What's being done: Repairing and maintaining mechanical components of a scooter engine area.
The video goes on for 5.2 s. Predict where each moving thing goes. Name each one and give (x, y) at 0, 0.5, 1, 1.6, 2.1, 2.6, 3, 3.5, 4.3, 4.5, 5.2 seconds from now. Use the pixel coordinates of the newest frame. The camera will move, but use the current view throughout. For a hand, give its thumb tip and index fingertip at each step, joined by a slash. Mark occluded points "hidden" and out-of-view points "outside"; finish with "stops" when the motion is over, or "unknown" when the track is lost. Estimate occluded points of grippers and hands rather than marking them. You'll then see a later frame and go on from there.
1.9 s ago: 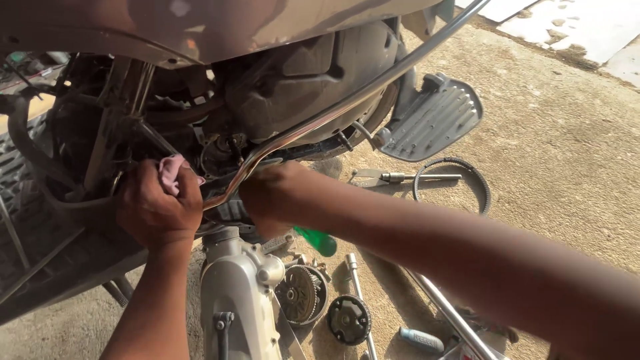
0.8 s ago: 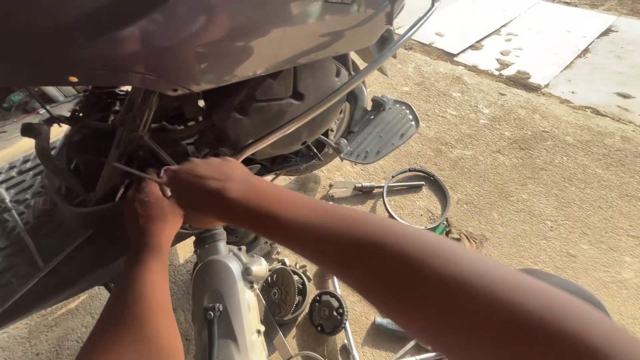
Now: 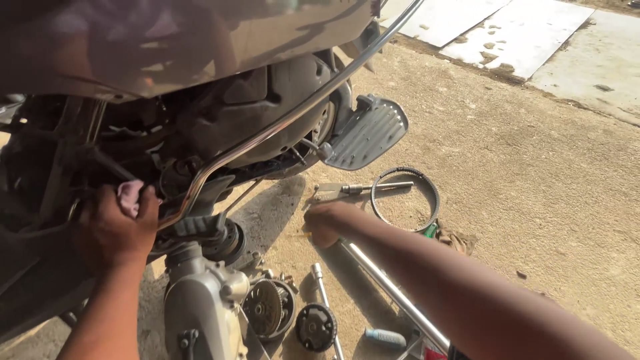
long green-handled screwdriver: (313, 228) (293, 222) (304, 208) (293, 204) (300, 197) (294, 201) (297, 198) (292, 205) (295, 199) (304, 197) (299, 202)
right hand: (322, 235)/(321, 234) (299, 223)/(290, 222) (309, 205)/(309, 209) (296, 206)/(285, 192) (296, 206)/(295, 196) (291, 210)/(283, 193) (296, 206)/(288, 190) (299, 209)/(290, 200) (294, 204)/(289, 198) (310, 208)/(303, 195) (304, 206)/(297, 192)

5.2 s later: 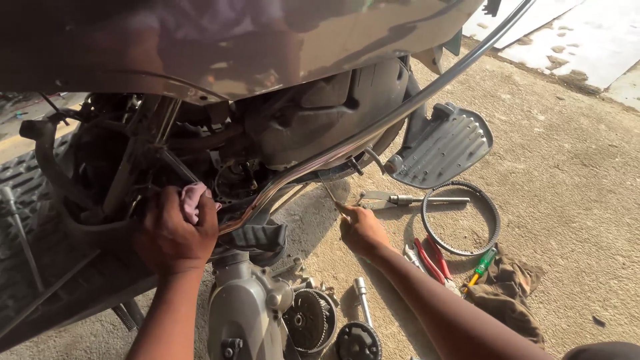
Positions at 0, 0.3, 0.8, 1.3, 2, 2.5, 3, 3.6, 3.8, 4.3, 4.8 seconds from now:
long green-handled screwdriver: (343, 214) (341, 214) (355, 208) (336, 219) (371, 214) (353, 214) (386, 209) (367, 214) (366, 215) (373, 212) (367, 213)
right hand: (348, 219)/(341, 203) (346, 219)/(335, 201) (353, 211)/(344, 199) (347, 222)/(336, 210) (371, 216)/(363, 198) (356, 216)/(348, 201) (385, 209)/(379, 194) (371, 223)/(358, 206) (373, 225)/(359, 206) (374, 214)/(362, 199) (375, 226)/(367, 206)

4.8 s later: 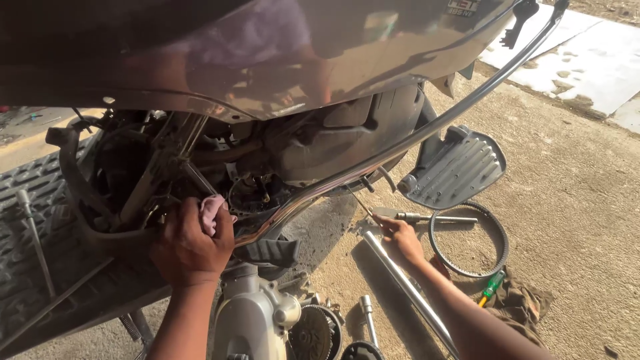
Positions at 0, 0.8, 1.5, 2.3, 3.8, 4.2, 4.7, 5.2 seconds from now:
long green-handled screwdriver: (377, 222) (355, 221) (336, 215) (353, 213) (332, 204) hidden hidden hidden
right hand: (385, 236)/(378, 215) (369, 233)/(359, 221) (348, 222)/(339, 213) (346, 211)/(337, 200) (342, 217)/(332, 203) (336, 218)/(330, 207) (342, 221)/(332, 204) (341, 206)/(331, 203)

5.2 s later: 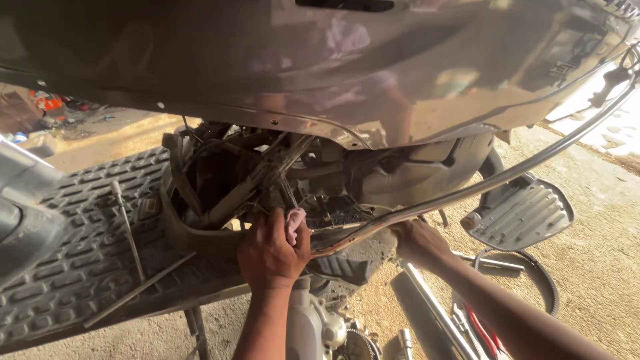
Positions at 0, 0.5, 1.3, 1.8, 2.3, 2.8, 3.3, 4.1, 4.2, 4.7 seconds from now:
long green-handled screwdriver: hidden (415, 251) (378, 244) (403, 252) (394, 252) (394, 276) (431, 330) (375, 291) (368, 293) (348, 290)
left hand: (300, 219)/(285, 222) (299, 219)/(284, 223) (297, 214)/(284, 221) (294, 216)/(284, 220) (298, 213)/(283, 218) (297, 211)/(285, 215) (300, 211)/(288, 214) (303, 210)/(292, 214) (303, 209)/(291, 212) (308, 211)/(297, 212)
right hand: (393, 231)/(383, 226) (417, 252)/(409, 243) (381, 249)/(371, 237) (409, 258)/(396, 248) (395, 252)/(383, 244) (401, 281)/(393, 283) (434, 332)/(439, 329) (374, 285)/(365, 278) (365, 280)/(359, 281) (343, 262)/(336, 262)

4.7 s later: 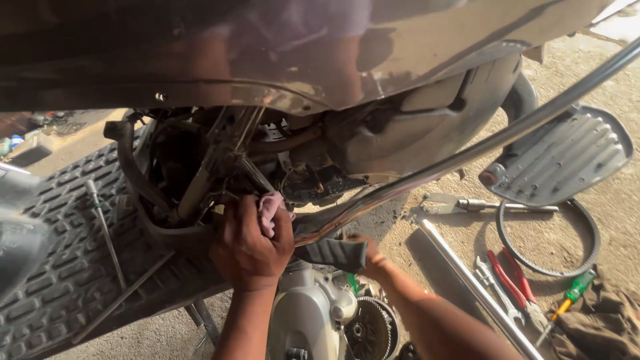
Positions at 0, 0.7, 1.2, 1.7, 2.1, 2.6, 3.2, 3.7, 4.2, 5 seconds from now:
long green-handled screwdriver: (350, 272) (336, 275) (388, 247) (413, 263) (373, 216) (369, 212) (357, 201) (359, 199) (367, 207) hidden
left hand: (275, 204)/(262, 207) (272, 202)/(259, 206) (275, 207)/(256, 205) (265, 210)/(251, 214) (270, 209)/(255, 216) stops
right hand: (342, 243)/(335, 244) (319, 252)/(318, 246) (388, 250)/(386, 246) (415, 266)/(414, 270) (384, 222)/(367, 207) (380, 215)/(363, 205) (354, 212)/(348, 208) (368, 204)/(363, 202) (373, 213)/(368, 219) (363, 238)/(360, 222)

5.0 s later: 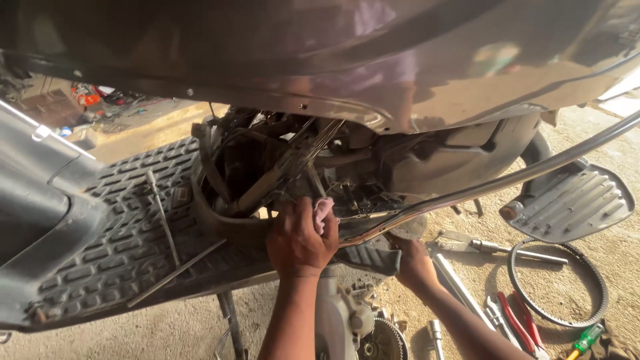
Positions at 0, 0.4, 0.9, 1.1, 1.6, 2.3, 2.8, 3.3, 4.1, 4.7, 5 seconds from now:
right hand: (384, 253)/(383, 238) (370, 255)/(375, 249) (372, 255)/(370, 247) (376, 253)/(376, 246) (378, 253)/(383, 243) (390, 241)/(392, 246) (387, 240)/(389, 243) (390, 239)/(392, 246) (356, 257)/(362, 257) (351, 257)/(357, 256) (360, 264)/(364, 262)

